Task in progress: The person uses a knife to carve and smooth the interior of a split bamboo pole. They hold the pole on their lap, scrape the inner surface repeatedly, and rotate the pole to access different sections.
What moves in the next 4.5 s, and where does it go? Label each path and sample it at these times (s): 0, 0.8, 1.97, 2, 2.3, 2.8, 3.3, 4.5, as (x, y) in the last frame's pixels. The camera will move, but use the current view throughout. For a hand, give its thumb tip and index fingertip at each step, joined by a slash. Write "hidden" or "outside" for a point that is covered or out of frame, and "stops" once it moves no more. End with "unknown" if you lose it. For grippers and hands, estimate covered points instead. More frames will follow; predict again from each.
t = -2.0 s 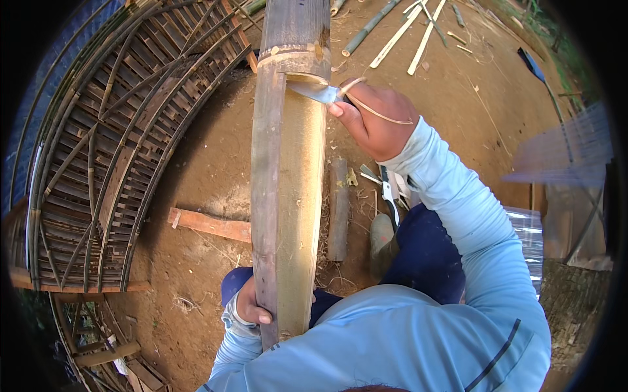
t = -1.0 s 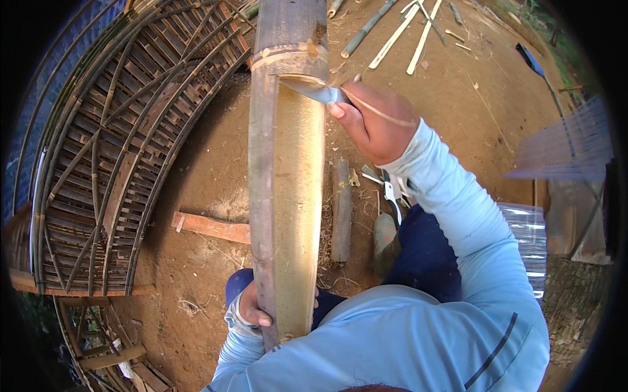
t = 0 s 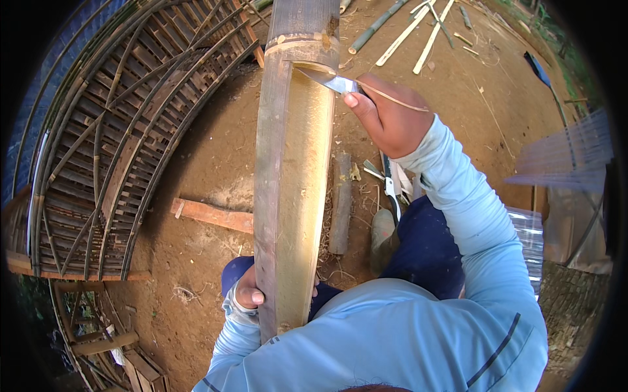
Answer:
bamboo pole with a long cutout: (292, 152) (290, 174) (281, 175) stops
carving knife with a dark handle: (347, 86) (338, 183) (327, 183) (327, 182) (325, 171) (328, 141) (331, 104) (337, 167)
left hand: (259, 301)/(305, 262) (285, 306)/(296, 244) (275, 313)/(293, 254) (275, 313)/(293, 254) (275, 309)/(291, 250) (276, 307)/(295, 254) stops
right hand: (345, 98)/(368, 103) (339, 197)/(346, 181) (329, 195)/(342, 186) (329, 195)/(342, 186) (325, 183)/(340, 173) (323, 152)/(345, 146) (328, 114)/(346, 110) (334, 181)/(355, 173)

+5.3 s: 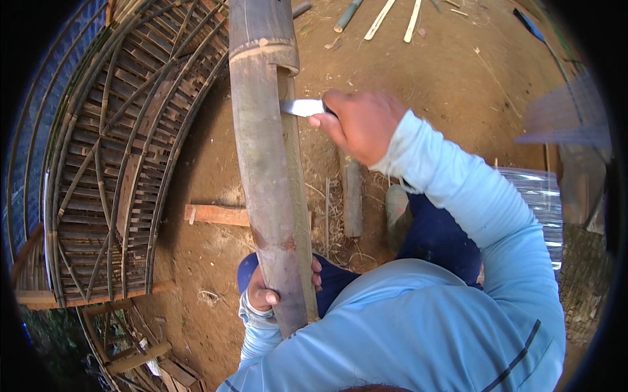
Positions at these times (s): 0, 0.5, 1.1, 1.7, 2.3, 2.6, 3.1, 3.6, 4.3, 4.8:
carving knife with a dark handle: (318, 108) (322, 165) (326, 95) (316, 161) (314, 161) (315, 158) (313, 154) (313, 158) (322, 168) (316, 163)
right hand: (313, 119)/(336, 114) (320, 179)/(347, 165) (317, 108)/(341, 107) (314, 174)/(339, 162) (313, 175)/(335, 162) (312, 173)/(335, 154) (316, 168)/(334, 148) (310, 172)/(336, 152) (318, 177)/(341, 160) (313, 178)/(339, 161)

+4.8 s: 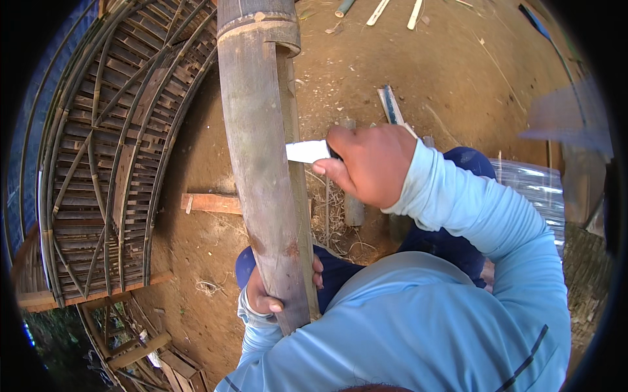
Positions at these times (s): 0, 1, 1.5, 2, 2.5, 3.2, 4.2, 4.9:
carving knife with a dark handle: (322, 151) (326, 147) (324, 133) (316, 127) (316, 108) (318, 132) (318, 82) (330, 124)
right hand: (318, 167)/(346, 149) (322, 162)/(347, 142) (318, 151)/(347, 134) (310, 143)/(340, 127) (312, 124)/(336, 105) (315, 148)/(340, 127) (309, 104)/(337, 91) (328, 135)/(350, 127)

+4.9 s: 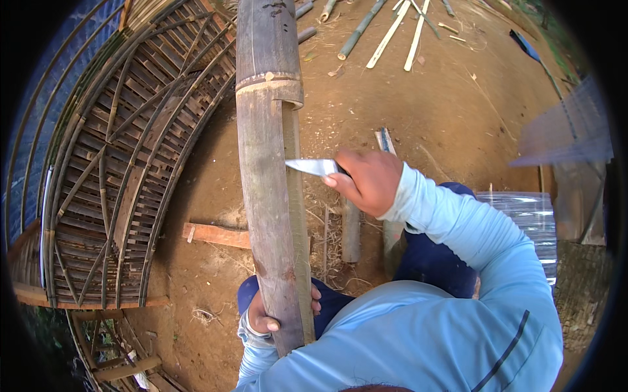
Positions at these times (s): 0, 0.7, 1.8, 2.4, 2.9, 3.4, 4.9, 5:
carving knife with a dark handle: (331, 168) (325, 201) (310, 180) (320, 120) (322, 200) (315, 186) (317, 198) (319, 197)
right hand: (329, 177)/(348, 170) (324, 214)/(341, 203) (306, 194)/(325, 175) (314, 133)/(335, 126) (321, 211)/(336, 202) (314, 196)/(331, 188) (317, 211)/(338, 198) (321, 210)/(342, 200)

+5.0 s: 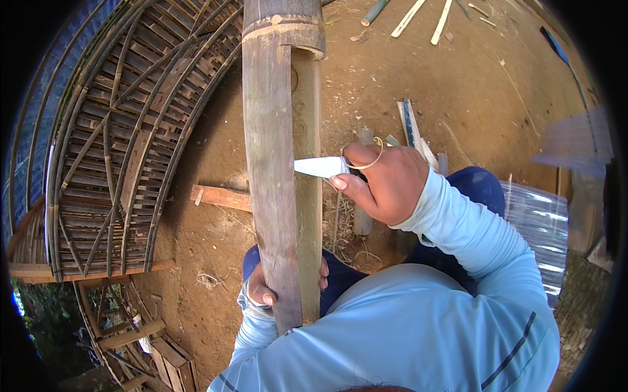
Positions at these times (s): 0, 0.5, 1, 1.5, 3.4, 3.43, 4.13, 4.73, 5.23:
carving knife with a dark handle: (339, 167) (332, 107) (329, 70) (333, 155) (331, 87) (331, 79) (330, 165) (336, 149) (354, 96)
left hand: (268, 304)/(314, 246) (272, 305)/(314, 246) (270, 303)/(314, 247) (278, 307)/(314, 247) (283, 303)/(306, 243) (283, 302)/(306, 242) (282, 311)/(304, 247) (280, 308)/(306, 247) (271, 306)/(304, 242)
right hand: (339, 182)/(363, 172) (325, 122)/(348, 117) (319, 86)/(344, 78) (329, 172)/(356, 160) (327, 100)/(352, 94) (326, 97)/(352, 91) (325, 180)/(352, 167) (332, 157)/(360, 150) (347, 104)/(364, 108)

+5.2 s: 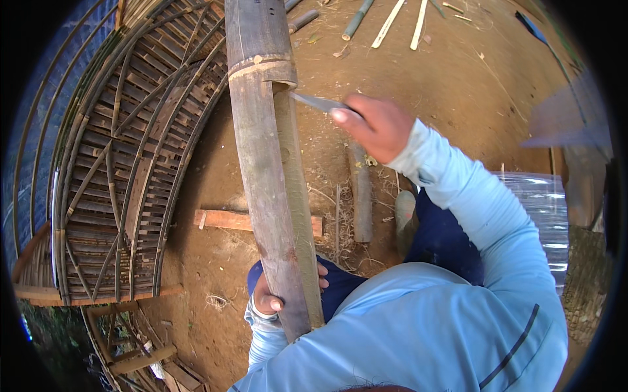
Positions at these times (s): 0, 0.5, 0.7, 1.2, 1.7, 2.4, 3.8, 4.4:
bamboo pole with a long cutout: (272, 173) (274, 178) (271, 179) (262, 188) (261, 190) (265, 210) (245, 180) (256, 203)
carving knife with a dark handle: (336, 108) (310, 67) (296, 73) (377, 102) (330, 111) (293, 144) (295, 146) (290, 151)
left hand: (278, 307)/(305, 248) (286, 315)/(291, 247) (305, 313)/(270, 244) (272, 307)/(287, 248) (271, 304)/(266, 254) (250, 263)/(201, 225) (272, 189)/(275, 189) (211, 294)/(189, 291)
right hand: (329, 116)/(347, 118) (275, 97)/(292, 96) (288, 92)/(311, 95) (365, 117)/(366, 112) (308, 139)/(306, 136) (269, 170)/(268, 156) (280, 173)/(269, 159) (268, 184)/(263, 162)

